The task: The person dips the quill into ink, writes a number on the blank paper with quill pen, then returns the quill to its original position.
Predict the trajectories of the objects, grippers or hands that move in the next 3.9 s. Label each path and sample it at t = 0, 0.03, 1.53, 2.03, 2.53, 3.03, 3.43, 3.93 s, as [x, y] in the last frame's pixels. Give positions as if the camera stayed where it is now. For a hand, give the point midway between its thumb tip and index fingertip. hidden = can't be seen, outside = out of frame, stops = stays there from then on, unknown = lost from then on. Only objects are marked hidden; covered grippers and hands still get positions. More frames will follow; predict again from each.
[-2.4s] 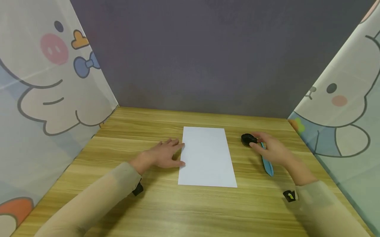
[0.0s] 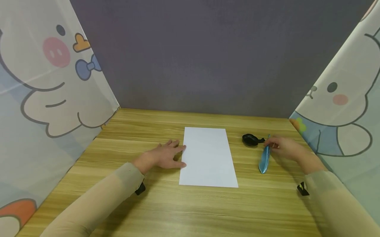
blue feather quill pen: [265, 156] [265, 156] [277, 122] [273, 122] [269, 123] [269, 123] [271, 123] [261, 117]
right hand: [271, 149] [271, 149] [271, 131] [267, 132] [264, 134] [265, 132] [266, 131] [254, 126]

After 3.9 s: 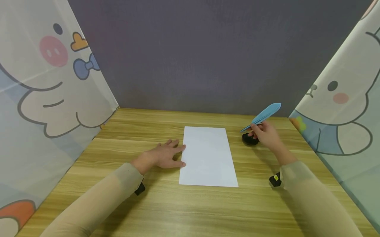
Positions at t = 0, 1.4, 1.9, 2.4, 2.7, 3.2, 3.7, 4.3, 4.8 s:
blue feather quill pen: [262, 117] [225, 116] stops
right hand: [254, 125] [218, 124] stops

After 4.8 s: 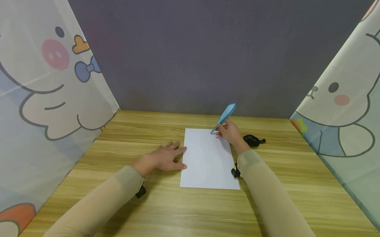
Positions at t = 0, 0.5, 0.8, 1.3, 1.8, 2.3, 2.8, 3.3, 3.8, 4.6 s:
blue feather quill pen: [224, 117] [224, 117] [223, 117] [221, 118] [221, 118] [220, 118] [218, 119] [217, 119] [214, 120] [213, 120]
right hand: [219, 125] [219, 125] [218, 125] [216, 126] [216, 126] [214, 127] [213, 127] [212, 128] [209, 129] [207, 130]

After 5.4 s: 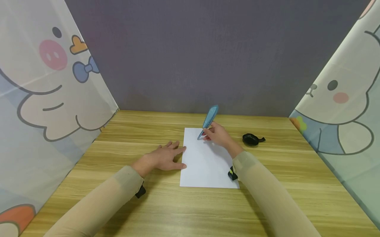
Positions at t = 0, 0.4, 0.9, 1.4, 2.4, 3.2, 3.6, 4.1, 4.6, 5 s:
blue feather quill pen: [208, 121] [207, 122] [205, 123] [202, 125] [201, 128] [201, 132] [201, 133] [202, 136] [202, 139] [204, 141]
right hand: [204, 131] [202, 132] [200, 133] [197, 135] [196, 140] [196, 144] [196, 146] [197, 148] [197, 151] [199, 153]

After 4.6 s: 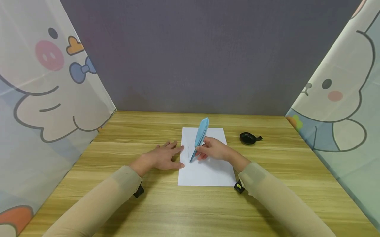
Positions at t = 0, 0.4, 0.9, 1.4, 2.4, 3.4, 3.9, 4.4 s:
blue feather quill pen: [200, 138] [201, 140] [204, 142] [206, 144] [213, 146] [222, 146] [226, 145] [230, 141]
right hand: [195, 150] [197, 152] [200, 156] [203, 158] [211, 161] [221, 160] [224, 158] [229, 154]

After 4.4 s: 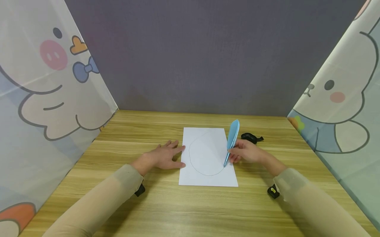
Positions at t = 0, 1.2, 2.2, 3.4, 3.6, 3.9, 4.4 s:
blue feather quill pen: [232, 141] [234, 131] [230, 126] [218, 125] [217, 125] [214, 125] [210, 125]
right hand: [230, 154] [231, 143] [225, 136] [214, 135] [212, 135] [209, 136] [205, 136]

